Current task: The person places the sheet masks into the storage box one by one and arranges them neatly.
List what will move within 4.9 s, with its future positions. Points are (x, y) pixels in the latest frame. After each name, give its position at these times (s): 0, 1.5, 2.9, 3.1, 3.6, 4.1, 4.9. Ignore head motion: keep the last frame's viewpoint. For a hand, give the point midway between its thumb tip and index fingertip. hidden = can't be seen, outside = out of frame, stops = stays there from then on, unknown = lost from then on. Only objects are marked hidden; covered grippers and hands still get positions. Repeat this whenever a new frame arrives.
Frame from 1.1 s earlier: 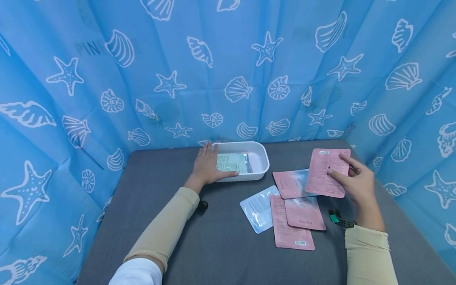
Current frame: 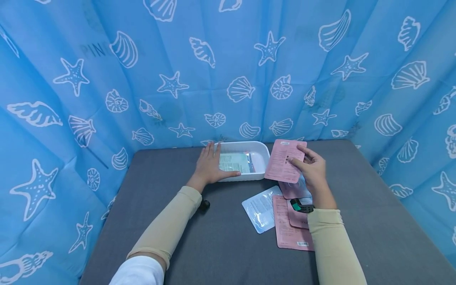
pink sheet mask packet with printed text: (286, 161) (251, 159) (248, 160) (248, 160) (243, 162) stops
right hand: (299, 152) (277, 163) (274, 159) (272, 157) (272, 158) (291, 166) (294, 178)

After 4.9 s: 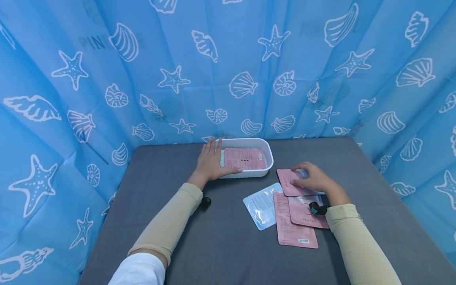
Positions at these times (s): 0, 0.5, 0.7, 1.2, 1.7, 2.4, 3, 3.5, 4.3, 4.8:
pink and silver gradient mask packet: (299, 182) (304, 186) (307, 188) (317, 193) (332, 197) (330, 171) (296, 155) (280, 152) (266, 154) (262, 156)
right hand: (296, 176) (302, 180) (306, 181) (322, 185) (341, 186) (344, 165) (312, 151) (295, 148) (287, 148) (285, 152)

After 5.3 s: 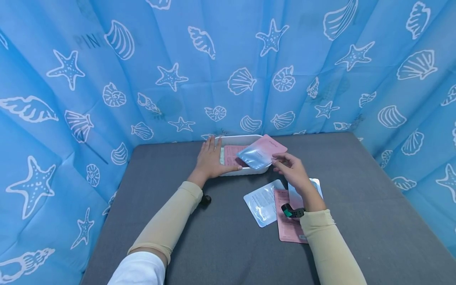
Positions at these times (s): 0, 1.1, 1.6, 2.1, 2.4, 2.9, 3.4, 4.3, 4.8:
pink and silver gradient mask packet: (262, 153) (245, 156) stops
pink and silver gradient mask packet: (296, 196) (296, 196) (296, 196) (296, 196) (296, 196) (301, 200) (303, 201) (306, 197) (308, 198)
right hand: (277, 158) (281, 154) (286, 159) (308, 170) (319, 178) (322, 191) (319, 195) (313, 191) (313, 190)

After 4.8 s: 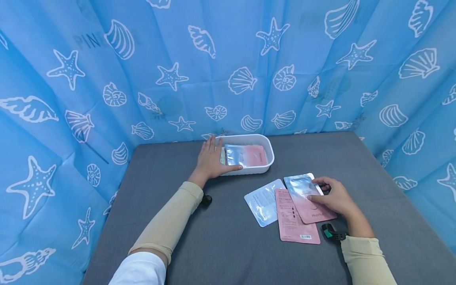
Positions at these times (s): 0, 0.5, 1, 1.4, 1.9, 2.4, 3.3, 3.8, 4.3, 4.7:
pink and silver gradient mask packet: (309, 199) (310, 199) (309, 194) (307, 189) (305, 180) (294, 171) (278, 164) (275, 161) (273, 155) (268, 154)
right hand: (314, 190) (316, 190) (314, 186) (313, 179) (313, 168) (305, 159) (291, 154) (293, 154) (294, 152) (287, 155)

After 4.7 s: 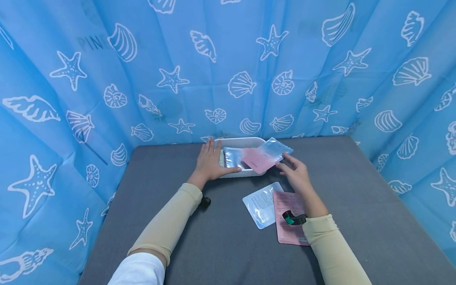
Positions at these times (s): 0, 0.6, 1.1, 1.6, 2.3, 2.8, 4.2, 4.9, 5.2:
pink and silver gradient mask packet: (266, 156) (258, 154) (257, 155) (244, 158) stops
right hand: (285, 157) (279, 161) (280, 161) (273, 165) (280, 169) (290, 182) (298, 208) stops

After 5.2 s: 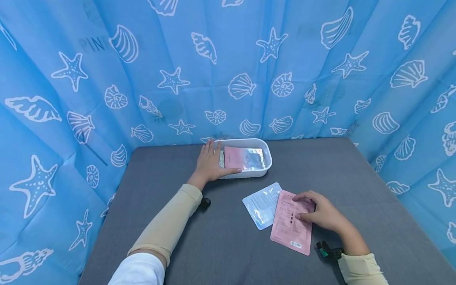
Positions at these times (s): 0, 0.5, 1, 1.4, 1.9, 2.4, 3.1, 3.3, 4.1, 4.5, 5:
pink sheet mask packet with printed text: (293, 222) (292, 223) (290, 221) (289, 216) (289, 210) (288, 190) (286, 166) (286, 163) (278, 161) (265, 156) (259, 156)
right hand: (299, 208) (299, 206) (299, 204) (299, 198) (300, 193) (301, 177) (302, 154) (303, 152) (299, 155) (292, 156) (284, 161)

